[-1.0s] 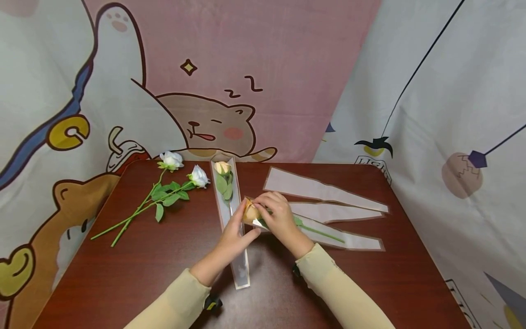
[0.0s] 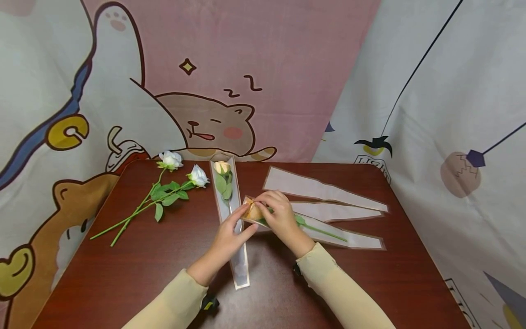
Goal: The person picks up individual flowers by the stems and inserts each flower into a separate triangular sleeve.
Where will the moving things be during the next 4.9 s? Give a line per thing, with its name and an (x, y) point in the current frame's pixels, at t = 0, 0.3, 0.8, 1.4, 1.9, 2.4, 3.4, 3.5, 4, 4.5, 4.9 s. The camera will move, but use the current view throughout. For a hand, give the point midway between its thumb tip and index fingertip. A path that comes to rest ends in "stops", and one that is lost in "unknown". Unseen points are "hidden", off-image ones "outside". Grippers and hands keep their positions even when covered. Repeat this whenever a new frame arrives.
yellow rose: (278, 218) (278, 218) (279, 218) (280, 218) (274, 218) (274, 216) (276, 215) (275, 215) (254, 194) (233, 179) (239, 173)
clear triangular flower sleeve: (309, 228) (308, 227) (307, 226) (308, 226) (302, 225) (302, 224) (296, 225) (294, 226) (268, 211) (248, 195) (245, 194)
left hand: (255, 215) (254, 214) (254, 216) (247, 224) (254, 226) (251, 224) (246, 220) (244, 217) (240, 204) (253, 207) (242, 199)
right hand: (257, 203) (253, 205) (253, 206) (257, 199) (250, 203) (251, 205) (301, 217) (300, 218) (284, 207) (267, 193) (261, 195)

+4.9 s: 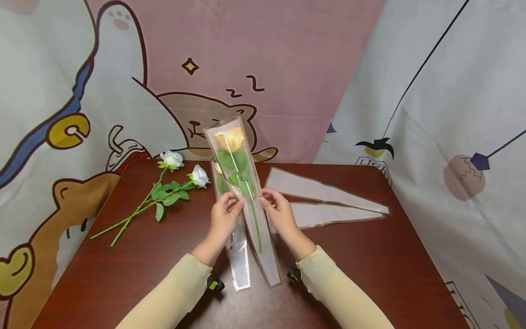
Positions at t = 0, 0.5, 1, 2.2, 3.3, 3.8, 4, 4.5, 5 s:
yellow rose: (241, 174) (245, 180) (245, 192) stops
clear triangular flower sleeve: (247, 195) (247, 207) (247, 219) (245, 220) (244, 213) stops
left hand: (244, 199) (239, 201) (237, 205) (239, 218) (267, 222) (267, 221) (267, 216) (266, 217) (261, 216)
right hand: (262, 196) (259, 213) (256, 218) (264, 219) (279, 226) (278, 227) (279, 226) stops

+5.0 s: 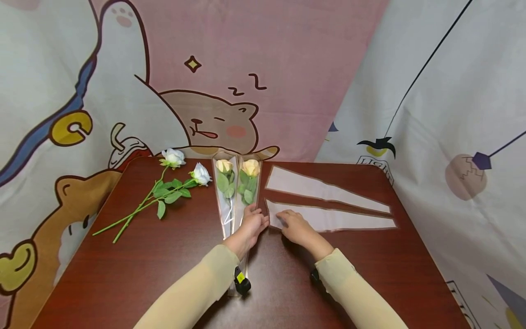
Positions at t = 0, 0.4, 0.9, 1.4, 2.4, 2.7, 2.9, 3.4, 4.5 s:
left hand: (262, 214) (270, 215) (273, 218) (275, 219) (268, 219) (272, 218) (270, 216) (271, 216) (264, 218)

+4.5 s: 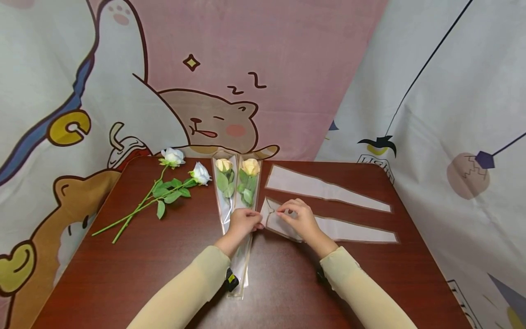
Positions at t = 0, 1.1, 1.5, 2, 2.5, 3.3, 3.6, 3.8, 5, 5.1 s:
clear triangular flower sleeve: (324, 228) (325, 227) (333, 228) (338, 229) (339, 229) (337, 229) (336, 229) stops
pale blue rose with leafy stem: (167, 193) (167, 193) (167, 193) (167, 193) (167, 193) (167, 188) (161, 178) (167, 164) (150, 175) (153, 178)
left hand: (264, 218) (263, 214) (220, 201) (148, 194) (145, 208) (142, 203) (141, 194) (148, 185) (183, 186) (185, 187)
right hand: (279, 214) (284, 210) (290, 210) (297, 210) (296, 209) stops

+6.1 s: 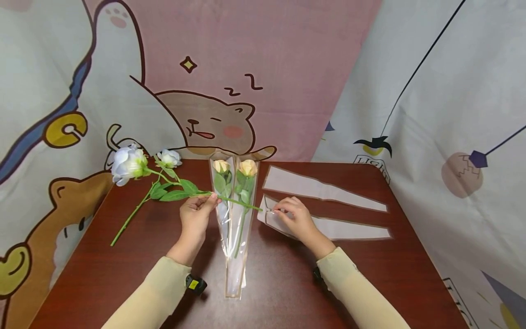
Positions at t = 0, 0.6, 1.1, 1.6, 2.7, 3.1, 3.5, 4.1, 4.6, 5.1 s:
clear triangular flower sleeve: (318, 227) (313, 226) (311, 227) (310, 228) (312, 231) (312, 229) (310, 223) (306, 212) (306, 214) (310, 229)
pale blue rose with leafy stem: (182, 186) (203, 194) (214, 194) (219, 198) (224, 200) (226, 202) (228, 205) (230, 209) (232, 209) (234, 208)
left hand: (216, 195) (234, 204) (242, 208) (247, 211) (241, 207) (240, 209) (236, 210) (240, 213) (242, 214) (239, 209)
right hand: (276, 212) (271, 214) (268, 213) stops

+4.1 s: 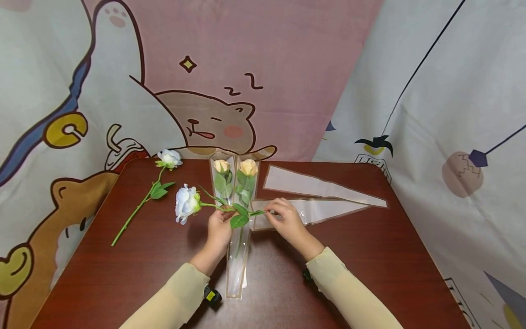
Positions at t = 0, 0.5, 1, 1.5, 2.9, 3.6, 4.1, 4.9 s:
clear triangular flower sleeve: (307, 212) (306, 213) (310, 229) (309, 220) (307, 212) (306, 219) stops
pale blue rose with leafy stem: (230, 209) (232, 209) (234, 208) (234, 209) (229, 204) (245, 210) (249, 212) (252, 210)
left hand: (240, 213) (243, 214) (239, 209) (237, 209) (224, 204) (242, 208) (245, 213) (239, 206)

